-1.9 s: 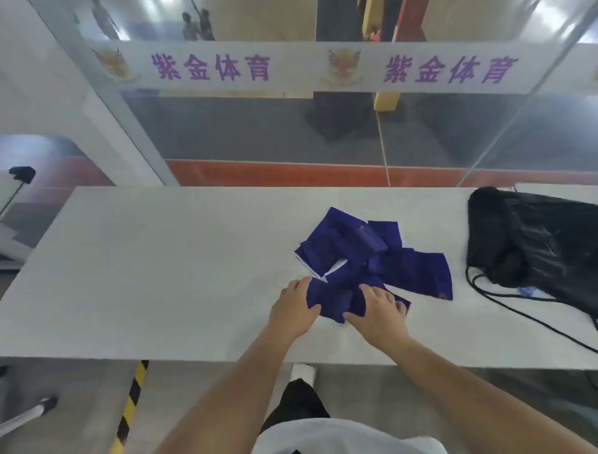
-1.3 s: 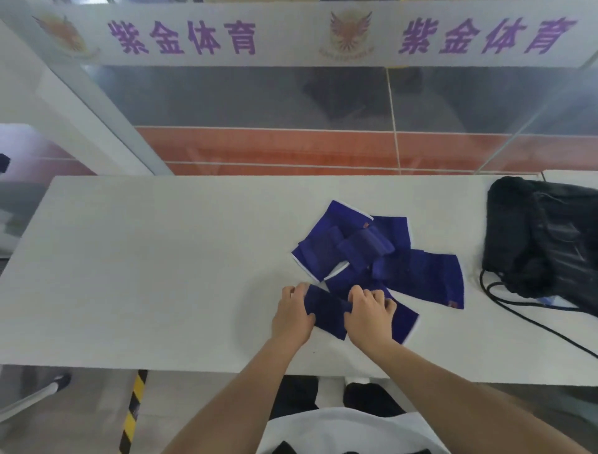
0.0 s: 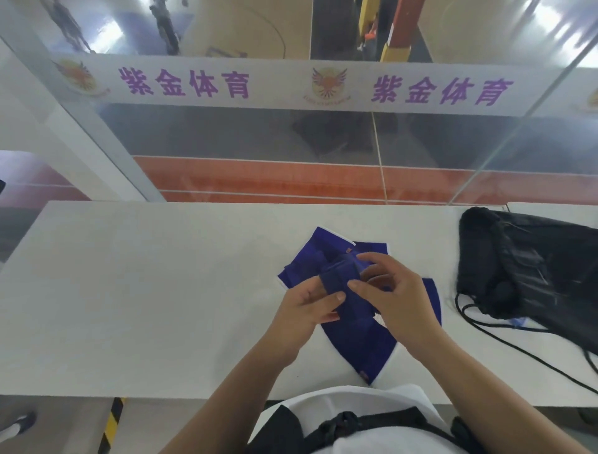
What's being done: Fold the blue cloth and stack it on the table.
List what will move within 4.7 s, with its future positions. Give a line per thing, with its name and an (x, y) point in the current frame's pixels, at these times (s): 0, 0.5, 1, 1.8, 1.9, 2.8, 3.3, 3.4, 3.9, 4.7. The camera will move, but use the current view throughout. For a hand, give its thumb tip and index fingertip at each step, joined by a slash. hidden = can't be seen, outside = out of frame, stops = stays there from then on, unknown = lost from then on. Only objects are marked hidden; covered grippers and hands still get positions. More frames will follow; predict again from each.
small blue cloth band: (342, 283) (340, 293) (338, 310) (297, 342) (282, 343) (229, 339) stops
small blue cloth band: (351, 268) (351, 268) (351, 268) (351, 268) (351, 268) (351, 268) (351, 268) (351, 268) (342, 260) (341, 296)
left hand: (340, 292)/(346, 274) (333, 295)/(338, 281) (319, 307)/(318, 303) (279, 342)/(277, 337) (265, 351)/(262, 346) (219, 336)/(210, 330) (337, 279)/(329, 262) (347, 275)/(335, 255) (343, 266)/(338, 264) (321, 290)/(318, 272)
right hand: (350, 280)/(354, 257) (354, 307)/(350, 293) (346, 318)/(346, 308) (306, 329)/(301, 322) (290, 327)/(285, 317) (243, 322)/(246, 309) (365, 327)/(371, 309) (373, 332)/(380, 313) (389, 338)/(400, 319) (350, 302)/(346, 291)

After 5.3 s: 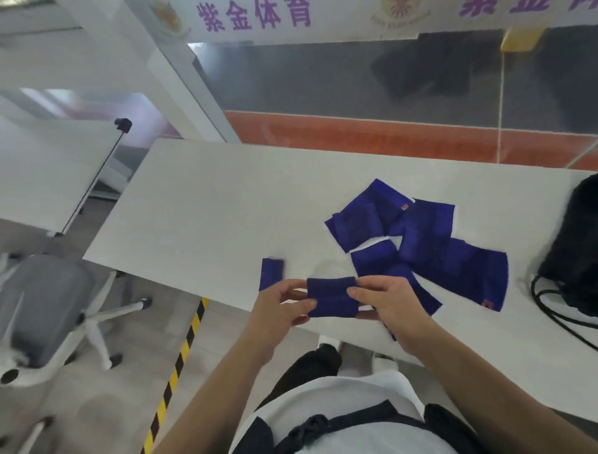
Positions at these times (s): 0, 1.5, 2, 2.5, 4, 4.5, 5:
small blue cloth band: (333, 297) (268, 275) stops
small blue cloth band: (357, 225) (357, 225) (357, 225) (357, 225) (343, 235) (351, 263) (397, 281)
left hand: (314, 297)/(313, 284) (257, 273)/(257, 269) (258, 271)/(261, 260) (256, 255)/(257, 242) (333, 227)/(337, 205) (348, 251)/(349, 220) (384, 267)/(384, 243)
right hand: (351, 290)/(343, 287) (276, 276)/(278, 271) (280, 274)/(281, 270) (284, 271)/(297, 267) (368, 284)/(385, 262) (333, 274)/(346, 238) (400, 268)/(385, 258)

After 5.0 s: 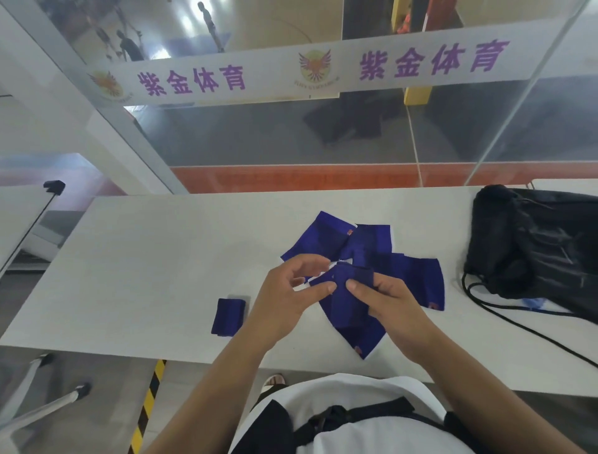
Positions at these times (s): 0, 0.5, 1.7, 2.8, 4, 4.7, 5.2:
small blue cloth band: (349, 294) (334, 306) (222, 331) (226, 314) stops
small blue cloth band: (381, 265) (381, 265) (381, 265) (381, 265) (370, 264) (319, 287) (327, 274)
left hand: (335, 282)/(332, 260) (322, 294)/(315, 275) (212, 334)/(209, 319) (216, 317)/(216, 294) (365, 263)/(360, 262) (301, 263)/(300, 249) (301, 271)/(308, 263)
right hand: (350, 280)/(336, 274) (333, 292)/(317, 294) (232, 331)/(225, 321) (233, 319)/(240, 297) (421, 354)/(436, 336) (328, 279)/(330, 286) (349, 267)/(338, 261)

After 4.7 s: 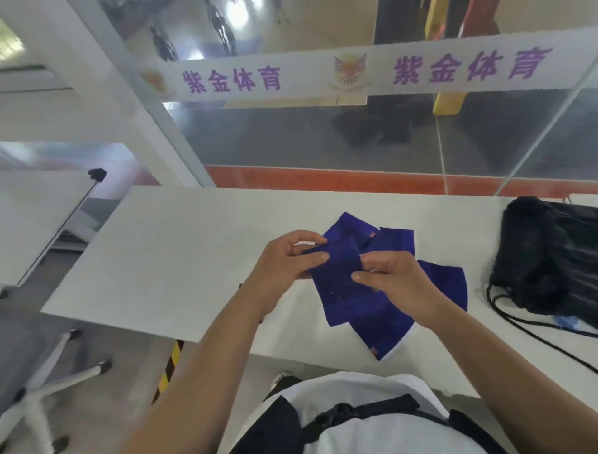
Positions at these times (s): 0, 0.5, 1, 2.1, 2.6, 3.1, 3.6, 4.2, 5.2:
small blue cloth band: (342, 281) (350, 267) (364, 287) (239, 311) (242, 301) (242, 302) (239, 303) (246, 303) (246, 303)
large blue cloth sleeve: (382, 330) (382, 330) (382, 330) (382, 330) (382, 330) (382, 330) (382, 330) (382, 330) (367, 310)
left hand: (327, 255)/(327, 242) (326, 263)/(334, 256) (349, 279)/(351, 263) (234, 314)/(234, 308) (237, 295)/(236, 289) (232, 299)/(237, 285) (227, 303)/(235, 282) (242, 291)/(250, 266) (357, 316)/(346, 300)
right hand: (351, 274)/(353, 281) (374, 263)/(364, 256) (379, 281)/(366, 268) (253, 295)/(251, 302) (253, 300)/(254, 294) (250, 307)/(254, 290) (247, 315)/(257, 290) (258, 311)/(273, 283) (380, 305)/(391, 291)

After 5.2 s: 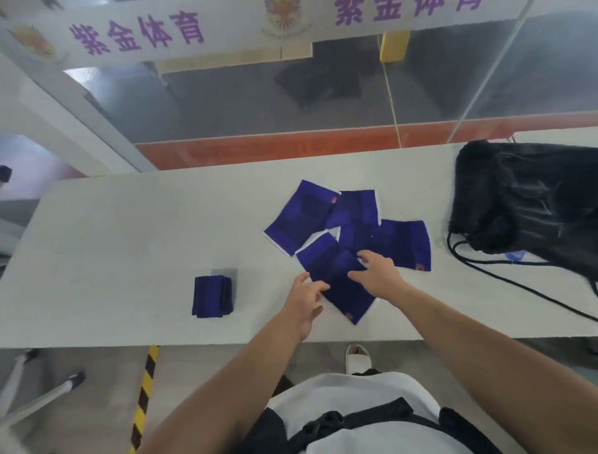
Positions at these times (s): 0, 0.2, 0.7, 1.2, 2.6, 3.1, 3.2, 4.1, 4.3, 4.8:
large blue cloth sleeve: (338, 277) (343, 281) (356, 277) (386, 256) (318, 307) (289, 301) stops
large blue cloth sleeve: (302, 217) (302, 217) (302, 217) (302, 217) (302, 217) (302, 217) (302, 217) (307, 218) (306, 217) (289, 232)
left hand: (329, 287)/(316, 272) (328, 289)/(321, 274) (339, 277)/(333, 254) (369, 242)/(367, 234) (296, 297)/(294, 279) (271, 311)/(274, 282) (271, 312)/(274, 282) (301, 225)/(289, 193) (292, 220)/(294, 196) (286, 222)/(292, 208)
right hand: (350, 272)/(358, 254) (358, 270)/(358, 264) (373, 256)/(373, 246) (423, 238)/(421, 215) (339, 294)/(340, 279) (306, 304)/(306, 286) (305, 307)/(306, 287) (330, 342)/(351, 318) (334, 351)/(354, 329) (332, 291)/(351, 263)

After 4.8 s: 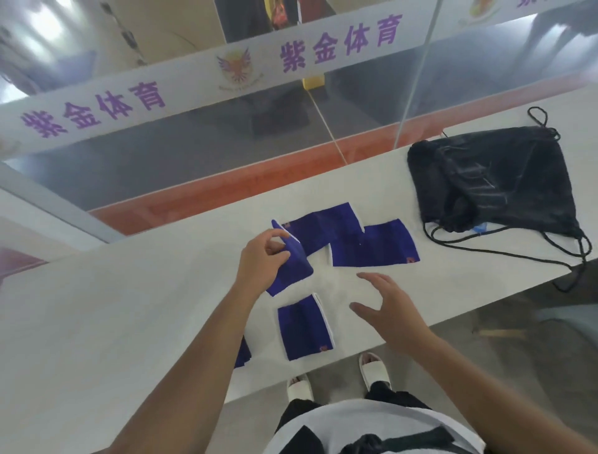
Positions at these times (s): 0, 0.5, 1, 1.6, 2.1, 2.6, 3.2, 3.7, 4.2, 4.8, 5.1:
large blue cloth sleeve: (292, 260) (354, 284) (379, 288) (349, 354) (311, 348) (305, 326) (309, 330) stops
large blue cloth sleeve: (322, 227) (322, 227) (322, 227) (322, 227) (322, 227) (322, 227) (322, 227) (328, 226) (325, 229) (363, 215) (375, 246)
left hand: (286, 252)/(289, 237) (340, 267)/(330, 244) (351, 291)/(338, 277) (320, 363)/(314, 355) (286, 348)/(276, 334) (283, 326)/(284, 318) (287, 309)/(287, 298) (310, 236)/(313, 215) (321, 238)/(311, 215) (347, 210)/(358, 203) (352, 236)/(349, 222)
right hand: (350, 303)/(357, 273) (365, 280)/(354, 279) (392, 288)/(371, 277) (338, 326)/(339, 326) (333, 337)/(331, 338) (328, 323)/(326, 321) (335, 318)/(340, 304) (387, 299)/(387, 281) (424, 273)/(416, 259) (379, 241)/(373, 199) (371, 243)/(365, 242)

